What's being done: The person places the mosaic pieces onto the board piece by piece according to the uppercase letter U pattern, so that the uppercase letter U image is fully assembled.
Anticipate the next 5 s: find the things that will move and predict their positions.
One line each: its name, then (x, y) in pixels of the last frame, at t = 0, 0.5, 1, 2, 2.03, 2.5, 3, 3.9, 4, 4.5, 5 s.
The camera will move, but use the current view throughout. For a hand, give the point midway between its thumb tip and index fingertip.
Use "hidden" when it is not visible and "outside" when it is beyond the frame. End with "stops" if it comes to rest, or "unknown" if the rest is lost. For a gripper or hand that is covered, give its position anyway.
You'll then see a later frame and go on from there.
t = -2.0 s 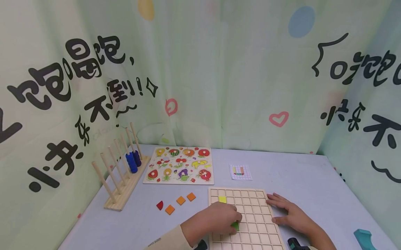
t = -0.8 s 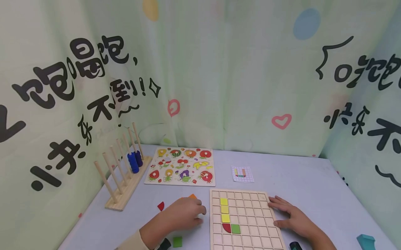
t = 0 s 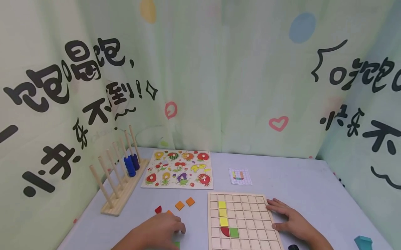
green square tile: (177, 244) (177, 242) (182, 238) (189, 231) (190, 230) (200, 227) (211, 225) (227, 225) (229, 226) (237, 229) (240, 231)
left hand: (190, 242) (186, 243) (191, 239) (199, 232) (200, 232) (209, 229) (221, 229) (236, 229) (237, 228) (246, 231) (249, 233)

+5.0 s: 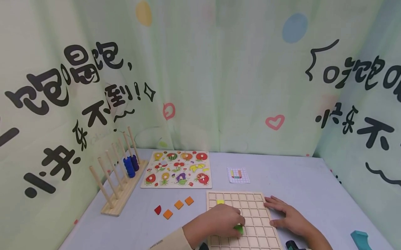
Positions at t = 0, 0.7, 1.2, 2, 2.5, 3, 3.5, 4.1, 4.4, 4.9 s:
left hand: (247, 230) (250, 231) (250, 230) (237, 226) (215, 219) (194, 212) (177, 208) (167, 208) stops

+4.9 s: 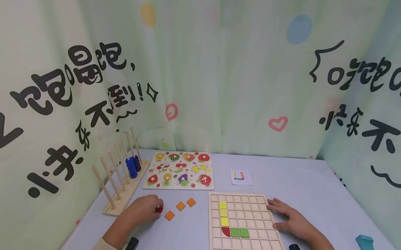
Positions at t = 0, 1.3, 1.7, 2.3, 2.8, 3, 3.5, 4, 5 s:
red quarter-circle tile: (159, 210) (177, 208) (191, 211) (211, 213) (224, 217) (228, 219) (239, 225) (248, 229) (255, 232)
left hand: (167, 212) (185, 210) (199, 212) (218, 216) (231, 218) (236, 220) (245, 225) (254, 230) (262, 233)

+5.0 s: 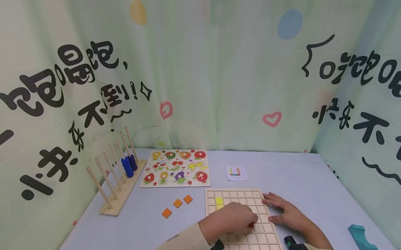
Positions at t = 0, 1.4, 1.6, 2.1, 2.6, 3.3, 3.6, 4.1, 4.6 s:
left hand: (258, 227) (243, 218) (234, 216) (208, 212) (192, 209) (174, 211) stops

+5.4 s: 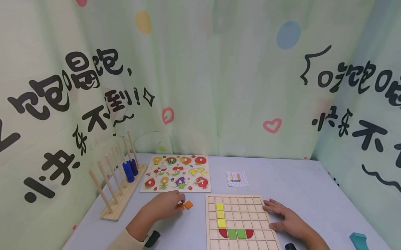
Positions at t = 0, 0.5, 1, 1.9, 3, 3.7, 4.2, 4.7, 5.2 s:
orange square tile: (180, 206) (193, 206) (202, 206) (219, 210) (239, 216) (247, 221) (250, 225) stops
left hand: (189, 207) (201, 207) (210, 207) (226, 211) (246, 216) (255, 222) stops

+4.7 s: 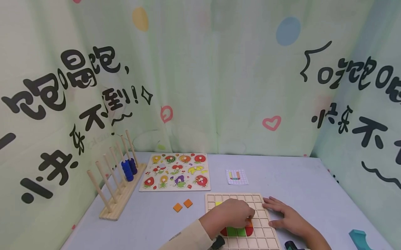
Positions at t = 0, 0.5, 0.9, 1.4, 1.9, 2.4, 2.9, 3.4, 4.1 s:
left hand: (256, 221) (254, 220) (254, 219) (239, 212) (225, 210) (209, 209) (194, 207) (188, 206) (185, 207)

